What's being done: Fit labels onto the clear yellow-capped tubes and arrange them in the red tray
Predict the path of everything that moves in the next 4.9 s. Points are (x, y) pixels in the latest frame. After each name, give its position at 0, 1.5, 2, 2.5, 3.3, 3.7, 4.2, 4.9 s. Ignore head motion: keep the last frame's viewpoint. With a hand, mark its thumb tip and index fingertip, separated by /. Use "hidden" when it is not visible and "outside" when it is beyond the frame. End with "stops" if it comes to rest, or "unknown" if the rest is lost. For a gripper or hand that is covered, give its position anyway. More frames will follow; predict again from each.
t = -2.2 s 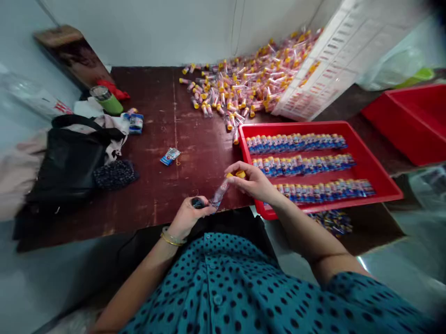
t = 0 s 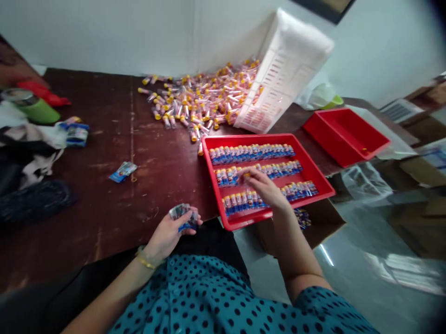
stack of blue labels: (184, 217) (185, 223) (187, 223) (185, 227) (149, 227) (135, 227) (129, 223) (154, 222)
clear yellow-capped tube: (245, 177) (202, 213) (201, 226) (261, 165) hidden hidden hidden hidden
clear yellow-capped tube: hidden hidden hidden hidden hidden (165, 142) (154, 211) (170, 216)
clear yellow-capped tube: hidden hidden hidden hidden hidden hidden (184, 196) (189, 209)
left hand: (195, 211)/(196, 210) (199, 222)/(201, 221) (201, 222)/(203, 220) (196, 218)/(200, 219) unknown
right hand: (245, 178)/(239, 175) (205, 206)/(208, 202) (201, 227)/(203, 219) (264, 161)/(265, 156) (185, 130)/(188, 128) (157, 155)/(166, 147) (163, 202)/(167, 197) (172, 217)/(175, 218)

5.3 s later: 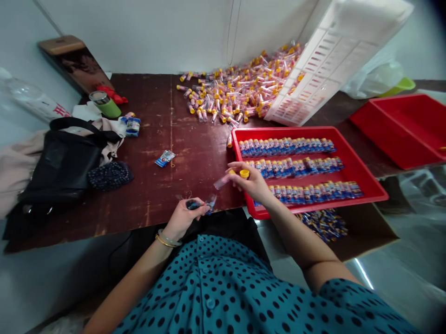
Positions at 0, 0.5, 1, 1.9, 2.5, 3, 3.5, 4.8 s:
stack of blue labels: (193, 204) (199, 204) (204, 205) (219, 198) (224, 199) (233, 185) (228, 191) (239, 193)
clear yellow-capped tube: (224, 180) (225, 189) (227, 195) (245, 195) (308, 160) hidden hidden hidden
clear yellow-capped tube: (244, 174) (246, 178) (247, 179) (261, 191) (260, 187) (259, 183) (257, 173) (251, 199)
left hand: (211, 206)/(206, 210) (218, 212)/(211, 212) (222, 213)/(216, 213) (230, 197)/(231, 194) (237, 196)/(235, 199) (252, 188)/(244, 187) (245, 195)/(238, 198) (254, 194)/(250, 191)
right hand: (230, 176)/(228, 168) (231, 183)/(229, 175) (235, 184)/(236, 179) (251, 187)/(249, 177) (311, 153)/(316, 147) (253, 186)/(250, 185) (262, 175)/(253, 164) (255, 196)/(255, 191)

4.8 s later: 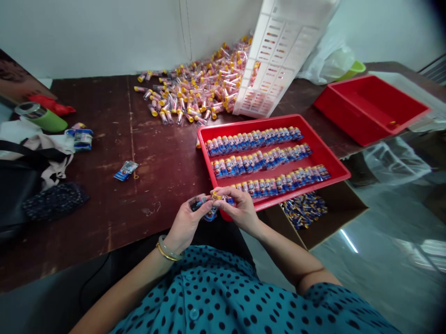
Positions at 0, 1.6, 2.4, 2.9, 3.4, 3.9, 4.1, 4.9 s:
stack of blue labels: (199, 202) (142, 204) (134, 201) (137, 205) (159, 211) (165, 211) (164, 213) (179, 211)
clear yellow-capped tube: hidden hidden (192, 111) (162, 194) (175, 200) (184, 195) (198, 185) (196, 200)
clear yellow-capped tube: hidden hidden hidden (176, 185) (188, 195) (196, 192) (200, 191) (213, 187)
left hand: (214, 201)/(213, 197) (150, 197)/(158, 198) (143, 192)/(150, 194) (157, 198)/(154, 197) (177, 206)/(177, 206) (181, 209)/(179, 216) (184, 212)/(179, 218) (192, 209)/(194, 205)
right hand: (215, 203)/(216, 197) (192, 121)/(193, 118) (187, 114)/(187, 112) (165, 196)/(164, 194) (173, 207)/(177, 205) (190, 193)/(186, 194) (201, 176)/(199, 170) (198, 192)/(203, 189)

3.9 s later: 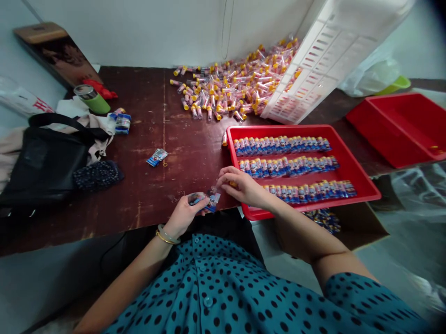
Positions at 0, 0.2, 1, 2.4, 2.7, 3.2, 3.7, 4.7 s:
stack of blue labels: (197, 199) (196, 200) (210, 201) (212, 196) (212, 195) (215, 195) (232, 205) (223, 195)
clear yellow-capped tube: (217, 186) (232, 179) (228, 194) (226, 205) (227, 205) (229, 206) (333, 157) hidden
clear yellow-capped tube: (230, 186) (234, 185) (247, 183) (238, 215) (238, 214) (246, 206) (248, 201) (251, 191)
left hand: (212, 199)/(208, 205) (214, 202)/(209, 207) (223, 201)/(223, 198) (227, 196)/(228, 191) (227, 196)/(227, 191) (230, 198)/(225, 192) (246, 202)/(245, 204) (242, 200)/(230, 196)
right hand: (224, 186)/(219, 186) (238, 171)/(234, 166) (233, 185)/(236, 184) (220, 229)/(232, 184) (221, 226)/(232, 184) (233, 207)/(231, 199) (329, 149)/(332, 151) (244, 192)/(243, 193)

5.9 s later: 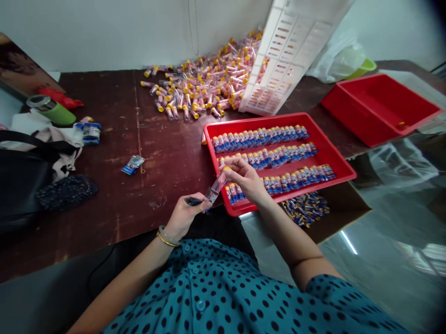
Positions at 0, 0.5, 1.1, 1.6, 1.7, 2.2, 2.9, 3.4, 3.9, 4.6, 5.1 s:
stack of blue labels: (194, 201) (195, 202) (198, 199) (201, 196) (203, 194) (192, 207) (163, 210) (138, 198) (143, 203) (146, 206) (167, 203)
clear yellow-capped tube: (218, 185) (219, 187) (211, 204) (214, 202) (216, 201) (298, 147) hidden hidden hidden hidden hidden
clear yellow-capped tube: (204, 138) (204, 138) (204, 138) (204, 138) (203, 138) (198, 136) (191, 134) (146, 174) (148, 192) (157, 185) (170, 193)
left hand: (212, 202)/(208, 207) (214, 203)/(209, 210) (213, 201)/(213, 199) (215, 196)/(214, 190) (214, 192)/(215, 189) (202, 199)/(206, 202) (169, 200)/(178, 206) (148, 189)/(153, 190) (157, 199)/(159, 200) (168, 206)/(164, 209) (181, 200)/(184, 198)
right hand: (227, 173)/(227, 166) (227, 174)/(231, 172) (213, 208)/(214, 200) (215, 203)/(215, 190) (221, 196)/(221, 182) (303, 134)/(305, 132) (177, 135)/(178, 130) (156, 177)/(164, 178) (159, 194)/(166, 194) (178, 170)/(181, 163) (182, 187)/(184, 184)

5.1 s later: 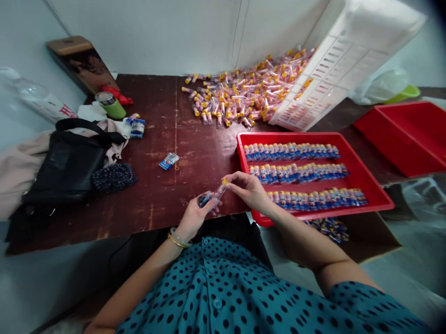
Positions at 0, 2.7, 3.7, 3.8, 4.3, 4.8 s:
stack of blue labels: (205, 199) (176, 192) (189, 202) (190, 204) (189, 202) (196, 201)
clear yellow-capped tube: hidden (220, 121) (212, 198) (214, 198) (223, 182) (217, 193)
clear yellow-capped tube: hidden hidden (222, 190) (223, 190) (246, 175) (230, 189)
left hand: (219, 199)/(219, 198) (181, 184)/(187, 185) (204, 202)/(202, 205) (205, 204)/(201, 210) (208, 205)/(200, 204) (212, 201)/(209, 208)
right hand: (225, 187)/(225, 185) (222, 123)/(218, 122) (210, 196)/(213, 198) (213, 196)/(213, 198) (233, 173)/(226, 169) (215, 193)/(217, 196)

